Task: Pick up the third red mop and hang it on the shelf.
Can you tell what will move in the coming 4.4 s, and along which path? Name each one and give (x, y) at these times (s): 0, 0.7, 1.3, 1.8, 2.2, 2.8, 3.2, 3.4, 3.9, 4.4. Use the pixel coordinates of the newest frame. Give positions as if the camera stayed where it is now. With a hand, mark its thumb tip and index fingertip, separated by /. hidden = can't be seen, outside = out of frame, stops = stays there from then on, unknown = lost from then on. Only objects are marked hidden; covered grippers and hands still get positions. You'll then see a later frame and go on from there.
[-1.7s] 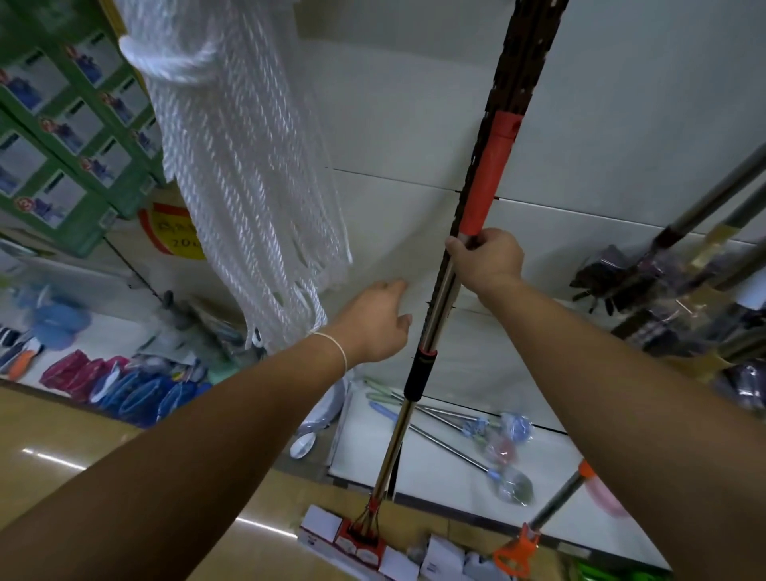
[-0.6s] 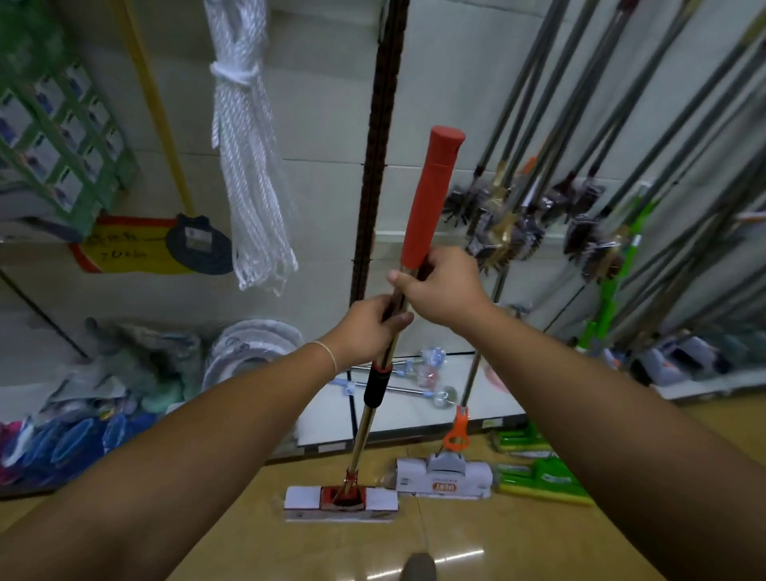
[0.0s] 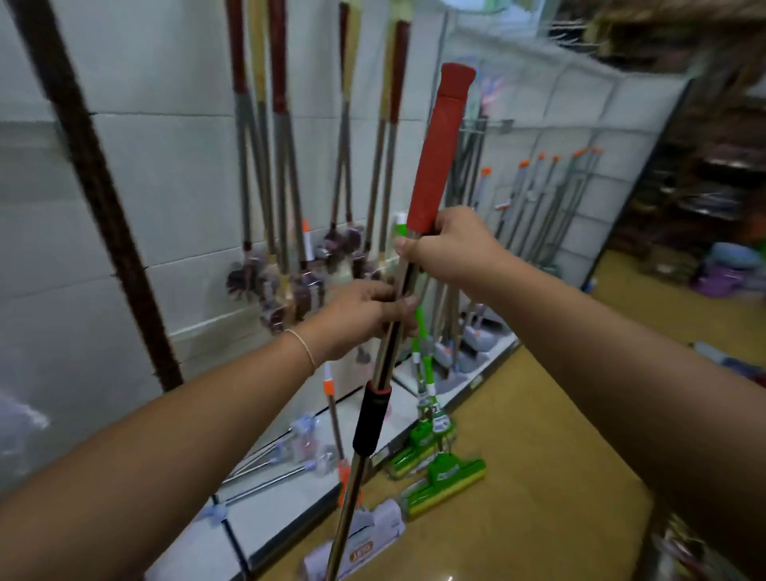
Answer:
red-handled mop with black grip: (371, 419) (601, 328) (681, 289) (713, 280) (741, 261) (753, 235) outside outside outside outside
left hand: (414, 302)/(414, 313) (687, 226)/(680, 236) (764, 206)/(752, 215) outside outside outside outside outside outside outside
right hand: (394, 241)/(416, 250) (690, 164)/(696, 177) (761, 151)/(761, 162) outside outside outside outside outside outside outside

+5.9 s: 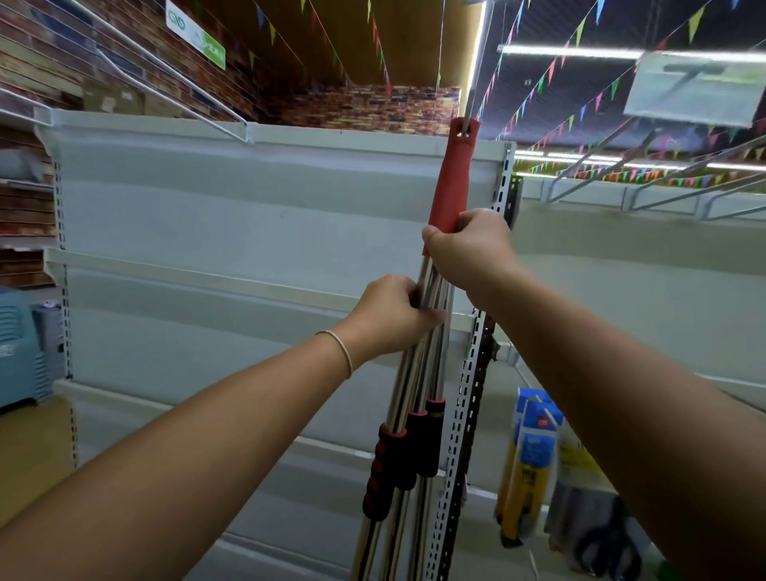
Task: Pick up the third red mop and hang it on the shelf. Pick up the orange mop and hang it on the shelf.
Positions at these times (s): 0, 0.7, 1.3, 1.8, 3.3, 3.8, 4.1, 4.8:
red-handled mop with black grip: (383, 472) (403, 450) (395, 460) outside hidden hidden hidden hidden
left hand: (446, 310)/(428, 316) (450, 300)/(429, 314) (428, 347)/(422, 332) (691, 334)/(647, 330) unknown
right hand: (425, 226)/(434, 233) (436, 232)/(445, 238) (456, 270)/(464, 301) outside unknown

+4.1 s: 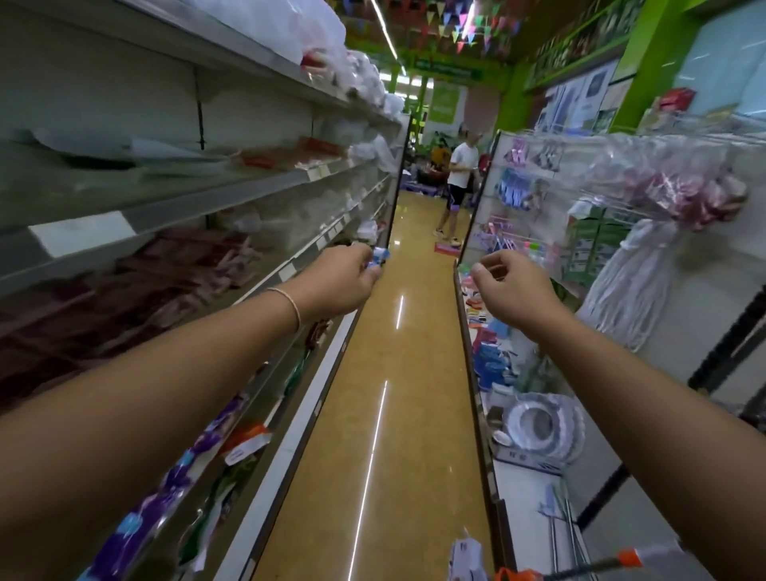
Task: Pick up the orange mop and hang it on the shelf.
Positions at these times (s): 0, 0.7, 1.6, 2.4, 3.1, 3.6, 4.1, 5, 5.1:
orange and white mop: (640, 556) (640, 556) (640, 556) (640, 556) (640, 556) (643, 561) (603, 538) (543, 493) (539, 487)
left hand: (382, 263)/(376, 260) (449, 243)/(452, 239) (587, 297)/(590, 299) (644, 419)/(656, 427) (657, 470)/(674, 475) (672, 481)/(688, 485) (667, 490)/(672, 497) (580, 443)/(584, 447) (576, 436)/(579, 443)
right hand: (470, 263)/(478, 262) (510, 251)/(516, 256) (644, 317)/(653, 324) (694, 451)/(695, 463) (747, 506)/(749, 523) outside (708, 484)/(714, 493) (592, 422)/(597, 427) (589, 415)/(592, 417)

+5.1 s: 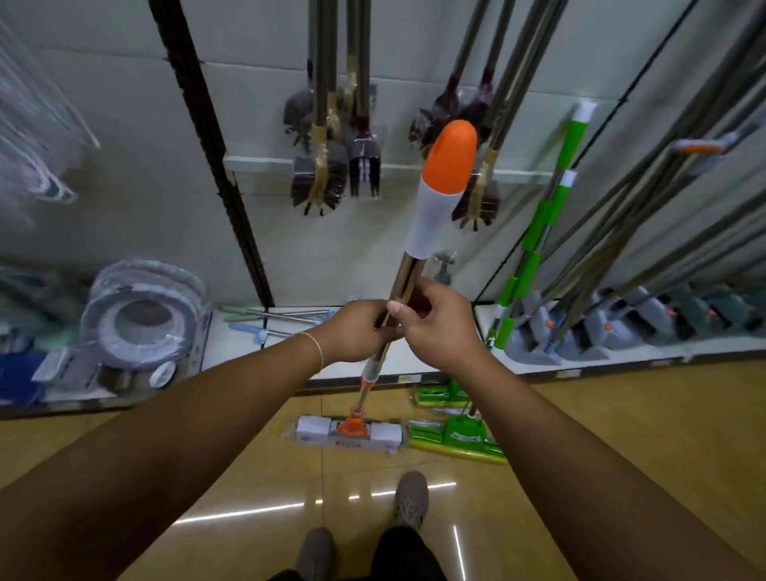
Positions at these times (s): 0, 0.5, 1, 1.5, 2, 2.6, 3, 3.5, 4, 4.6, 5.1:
orange and white mop: (371, 371) (475, 386) (731, 460) outside outside outside outside outside outside outside outside
left hand: (401, 327)/(402, 324) (617, 314)/(611, 317) outside outside outside outside outside outside outside outside outside
right hand: (393, 302)/(394, 298) (645, 248)/(638, 267) outside outside outside outside outside outside outside outside outside

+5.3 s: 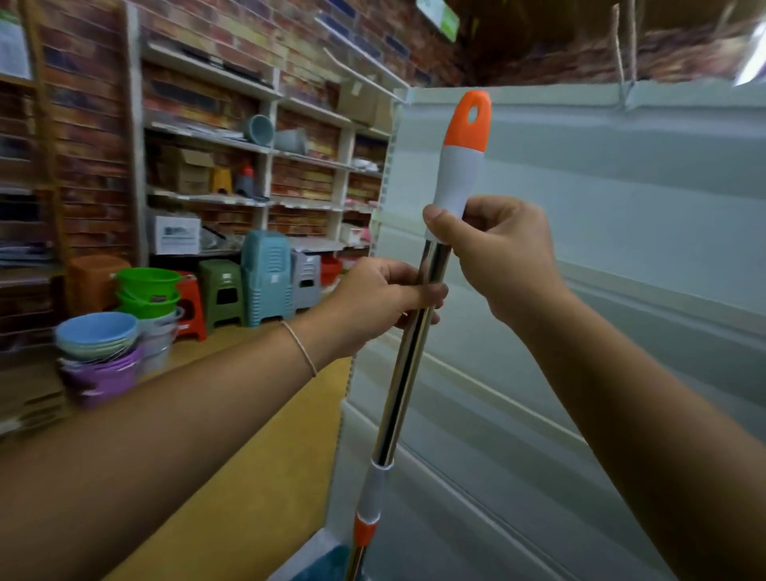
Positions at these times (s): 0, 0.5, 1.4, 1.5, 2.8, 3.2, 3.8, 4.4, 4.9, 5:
orange and white mop: (372, 501) (380, 384) (449, 336) (455, 338) (474, 327) (487, 339) (511, 344) (522, 349) (524, 357) (521, 360)
left hand: (442, 288)/(440, 291) (486, 216)/(483, 221) (575, 170)/(569, 179) (574, 179)/(567, 188) (582, 178)/(574, 188) (579, 194)/(575, 210) (589, 199)/(583, 215) (591, 202)/(586, 217) stops
right hand: (430, 207)/(432, 226) (475, 143)/(476, 154) (565, 85)/(575, 107) (562, 97)/(571, 118) (569, 100)/(572, 119) (570, 132)/(574, 153) (579, 148)/(583, 166) (583, 156)/(586, 171) stops

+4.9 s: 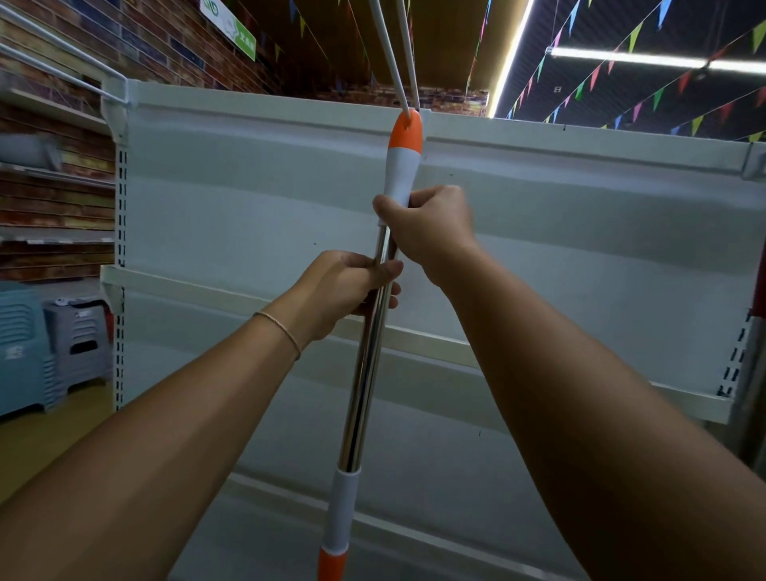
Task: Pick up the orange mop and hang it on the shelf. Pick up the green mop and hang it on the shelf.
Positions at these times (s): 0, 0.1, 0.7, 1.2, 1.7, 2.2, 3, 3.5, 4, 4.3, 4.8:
orange and white mop: (340, 521) (337, 527) (306, 572) hidden hidden hidden hidden hidden hidden hidden hidden
left hand: (399, 262)/(392, 277) (398, 263)/(393, 277) (422, 410)/(427, 393) outside unknown
right hand: (378, 199)/(388, 215) (379, 199)/(388, 217) (491, 357)/(506, 409) outside unknown

